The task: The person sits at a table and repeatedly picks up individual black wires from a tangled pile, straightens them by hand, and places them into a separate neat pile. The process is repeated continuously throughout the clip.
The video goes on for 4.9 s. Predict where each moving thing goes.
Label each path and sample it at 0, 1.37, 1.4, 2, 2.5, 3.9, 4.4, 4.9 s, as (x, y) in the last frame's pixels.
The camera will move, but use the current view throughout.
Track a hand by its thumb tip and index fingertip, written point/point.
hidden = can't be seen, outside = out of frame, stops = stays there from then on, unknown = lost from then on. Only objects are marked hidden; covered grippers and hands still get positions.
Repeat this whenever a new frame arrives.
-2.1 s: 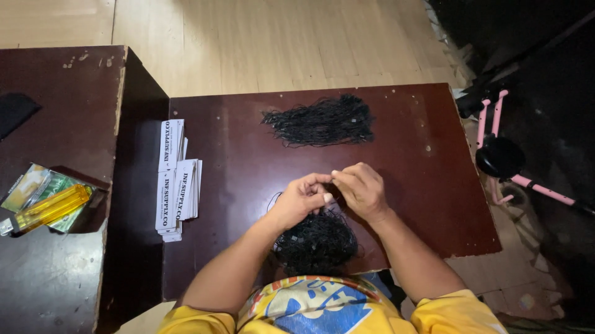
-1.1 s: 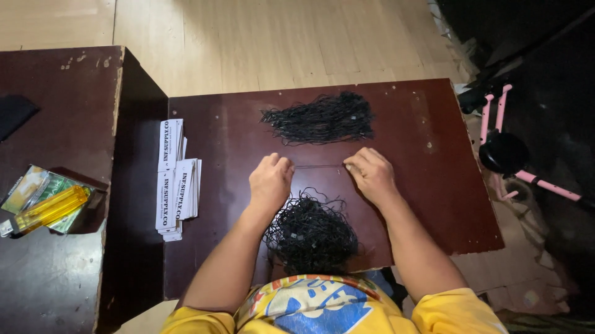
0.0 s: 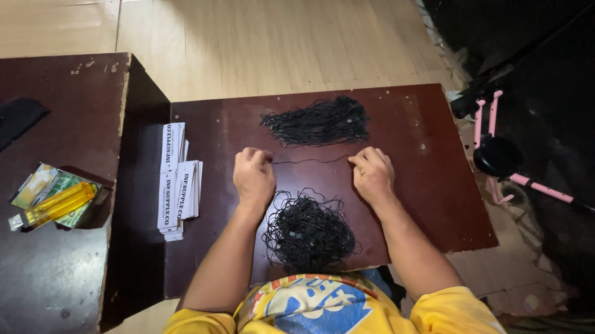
thin black wire: hidden hidden hidden hidden (316, 183) (324, 161) (323, 160) (324, 150)
left hand: (265, 164)/(269, 160) (298, 174)/(284, 149) (298, 174)/(284, 149) (311, 187)/(309, 179) (321, 185)/(310, 187) (287, 167)/(284, 168) (282, 175)/(284, 174) (292, 175)/(285, 156)
right hand: (359, 164)/(351, 162) (334, 181)/(332, 181) (328, 187)/(330, 188) (327, 184)/(329, 182) (317, 184)/(319, 185) (358, 156)/(365, 154) (367, 160)/(360, 158) (369, 156)/(365, 153)

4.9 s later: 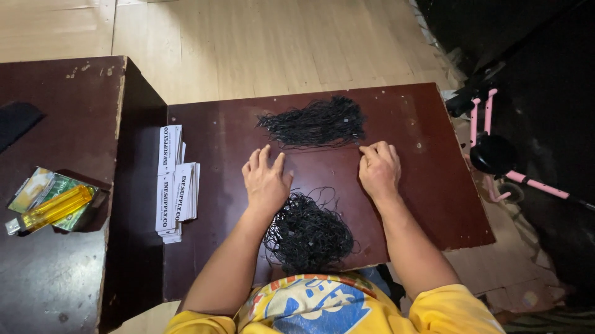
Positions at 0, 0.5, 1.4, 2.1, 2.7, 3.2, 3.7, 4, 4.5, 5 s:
thin black wire: hidden hidden hidden (312, 185) (318, 186) (330, 175) (346, 176) (324, 173) (329, 175) (320, 159)
left hand: (290, 175)/(282, 156) (300, 174)/(283, 151) (305, 205)/(302, 201) (307, 184)/(307, 185) (307, 192)/(311, 188) (317, 190)/(317, 192) (305, 219)/(317, 214) (302, 177)/(302, 178) (312, 187)/(314, 187) (283, 167)/(279, 167)
right hand: (366, 155)/(362, 152) (355, 158)/(362, 145) (348, 160)/(345, 155) (315, 189)/(315, 184) (326, 179)/(326, 181) (348, 160)/(345, 161) (387, 145)/(383, 144) (348, 158)/(345, 159) (345, 162)/(343, 165) (358, 156)/(360, 153)

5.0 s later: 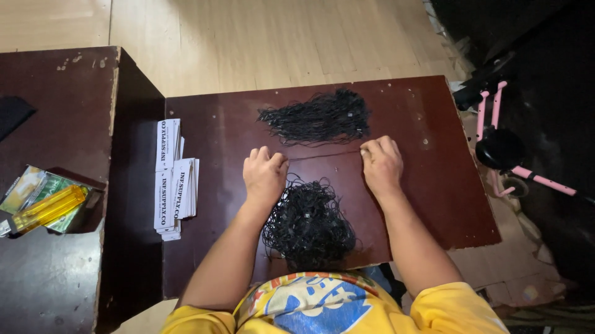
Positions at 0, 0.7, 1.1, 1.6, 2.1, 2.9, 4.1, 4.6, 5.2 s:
thin black wire: (324, 155) (324, 151) (324, 143) hidden hidden hidden hidden hidden hidden
thin black wire: hidden hidden hidden hidden hidden hidden (328, 179) (334, 164) (334, 165)
left hand: (286, 163)/(282, 163) (284, 169)/(286, 162) (297, 169)/(283, 148) (308, 174)/(303, 151) (290, 165)/(295, 158) (303, 200)/(302, 189) (320, 192)/(322, 194) (303, 182)/(306, 183) (287, 177)/(286, 179)
right hand: (363, 151)/(365, 149) (368, 151)/(363, 150) (359, 155)/(362, 142) (349, 157)/(349, 150) (342, 165)/(340, 161) (304, 214)/(307, 210) (347, 162)/(349, 164) (370, 147)/(369, 143) (379, 143)/(379, 138)

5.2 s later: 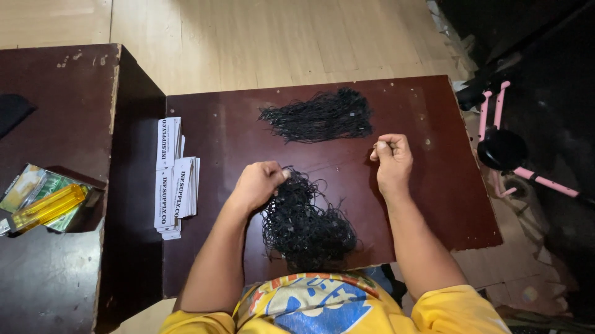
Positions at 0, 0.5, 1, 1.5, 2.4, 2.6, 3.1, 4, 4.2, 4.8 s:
thin black wire: (335, 165) (339, 176) (348, 176) (331, 164) (334, 171) (327, 171) (337, 172) (339, 166) (337, 166) (341, 176)
left hand: (287, 177)/(286, 179) (310, 205)/(318, 193) (323, 211)/(323, 205) (300, 188)/(309, 187) (309, 187)/(303, 193) (309, 173)/(297, 160) (310, 185)/(323, 186) (302, 180)/(307, 177) (301, 179)/(306, 178) (321, 194)/(332, 195)
right hand: (381, 143)/(381, 139) (373, 148)/(374, 142) (389, 140)/(393, 135) (364, 152)/(364, 147) (363, 154)/(363, 150) (350, 162)/(349, 161) (368, 151)/(367, 147) (377, 147)/(378, 142) (372, 148)/(372, 143) (370, 152)/(370, 149)

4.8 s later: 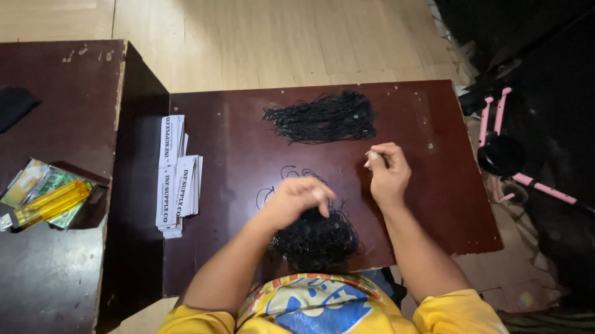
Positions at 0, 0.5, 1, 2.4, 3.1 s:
thin black wire: (344, 176) (340, 158) (318, 176) stops
left hand: (324, 194)/(335, 195) (295, 167)/(297, 167) (308, 168)/(311, 174) (306, 168)/(307, 172) (313, 175)/(313, 178)
right hand: (373, 153)/(373, 150) (394, 144)/(397, 139) (330, 181)/(323, 176) (328, 179)/(320, 170) (322, 181)/(319, 179)

